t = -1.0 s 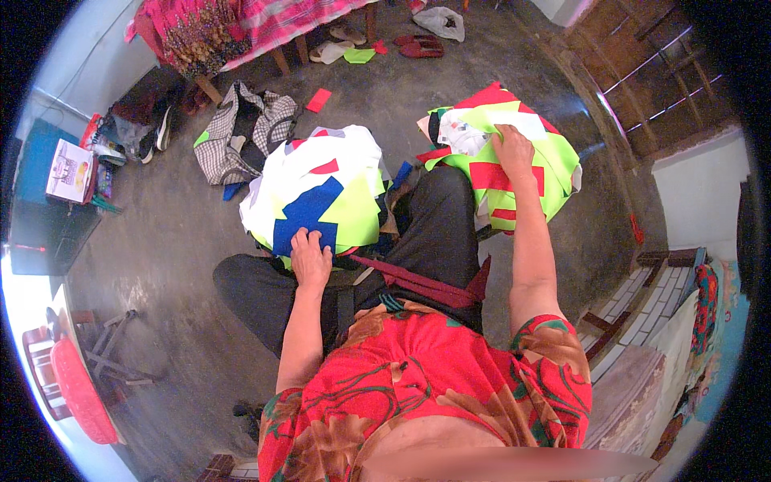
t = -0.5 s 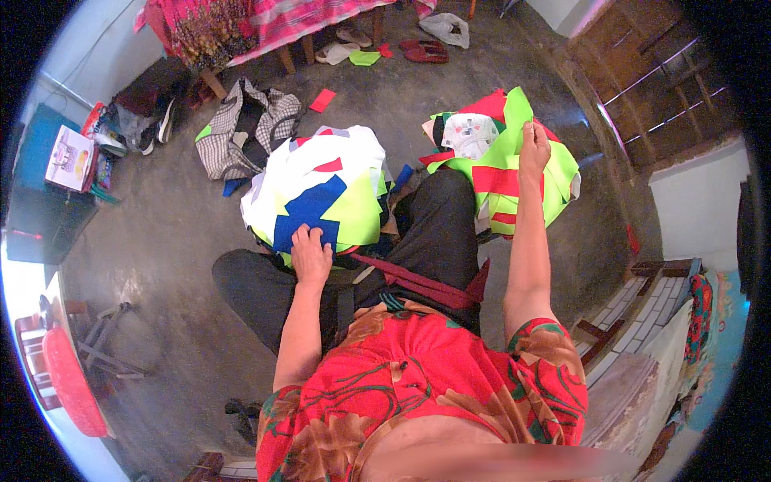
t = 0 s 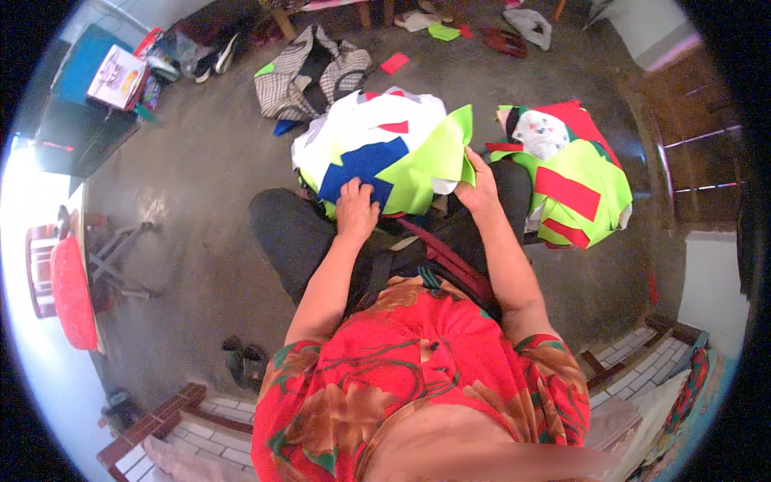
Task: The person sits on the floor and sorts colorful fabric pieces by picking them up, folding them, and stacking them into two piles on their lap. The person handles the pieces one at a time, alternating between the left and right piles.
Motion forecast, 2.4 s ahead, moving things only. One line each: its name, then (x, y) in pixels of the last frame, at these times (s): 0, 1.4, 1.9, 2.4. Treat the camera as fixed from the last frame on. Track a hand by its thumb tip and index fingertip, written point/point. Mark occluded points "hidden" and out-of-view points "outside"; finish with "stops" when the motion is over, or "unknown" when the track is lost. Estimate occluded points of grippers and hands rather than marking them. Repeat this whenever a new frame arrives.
lime green fabric piece: (448, 147) (405, 181) (402, 179) (383, 177)
white fabric piece: (445, 186) (409, 209) (408, 209) (412, 194)
left hand: (376, 204)/(370, 190) (381, 188)/(384, 176) (385, 192)/(387, 180) (370, 186)/(366, 171)
right hand: (470, 148)/(454, 141) (414, 196)/(407, 170) (413, 202)/(404, 178) (417, 189)/(412, 171)

